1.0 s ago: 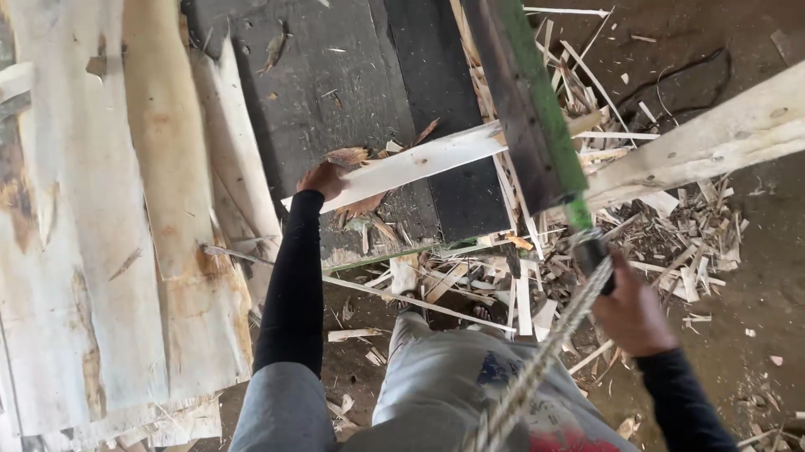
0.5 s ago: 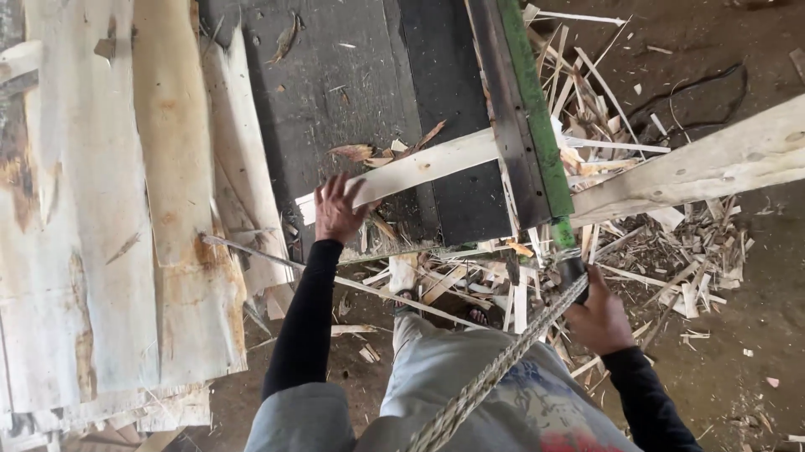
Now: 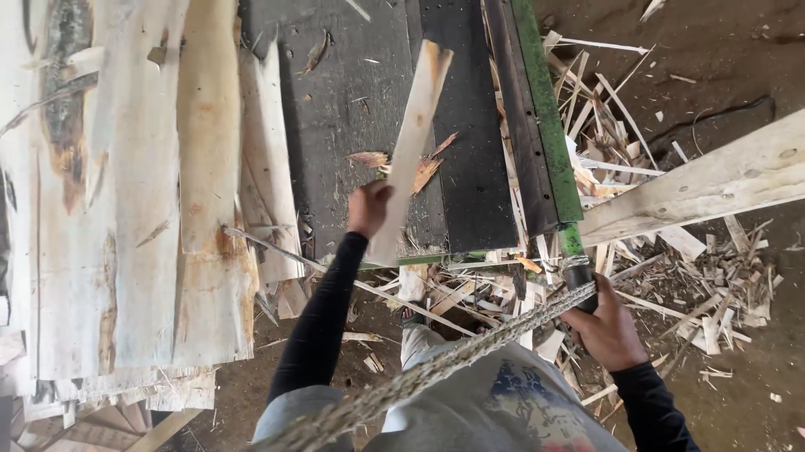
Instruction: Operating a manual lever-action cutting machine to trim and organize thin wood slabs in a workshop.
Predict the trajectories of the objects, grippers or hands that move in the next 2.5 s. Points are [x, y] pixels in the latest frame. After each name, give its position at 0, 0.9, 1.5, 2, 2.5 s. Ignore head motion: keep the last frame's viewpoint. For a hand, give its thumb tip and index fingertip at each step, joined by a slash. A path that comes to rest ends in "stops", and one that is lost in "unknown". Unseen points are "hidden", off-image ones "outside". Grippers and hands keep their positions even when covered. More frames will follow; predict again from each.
narrow pale wood strip: [410, 151] [480, 137] [455, 136] [429, 223] [290, 352]
green cutting lever with blade: [543, 138] [536, 142] [517, 149] [526, 136] hidden
left hand: [387, 188]/[390, 185] [482, 172]/[470, 153] [458, 169]/[452, 164] [430, 265]/[427, 254] [323, 395]/[312, 376]
right hand: [566, 312]/[577, 278] [573, 306]/[582, 259] [535, 301]/[549, 270] [541, 294]/[555, 275] [468, 320]/[462, 314]

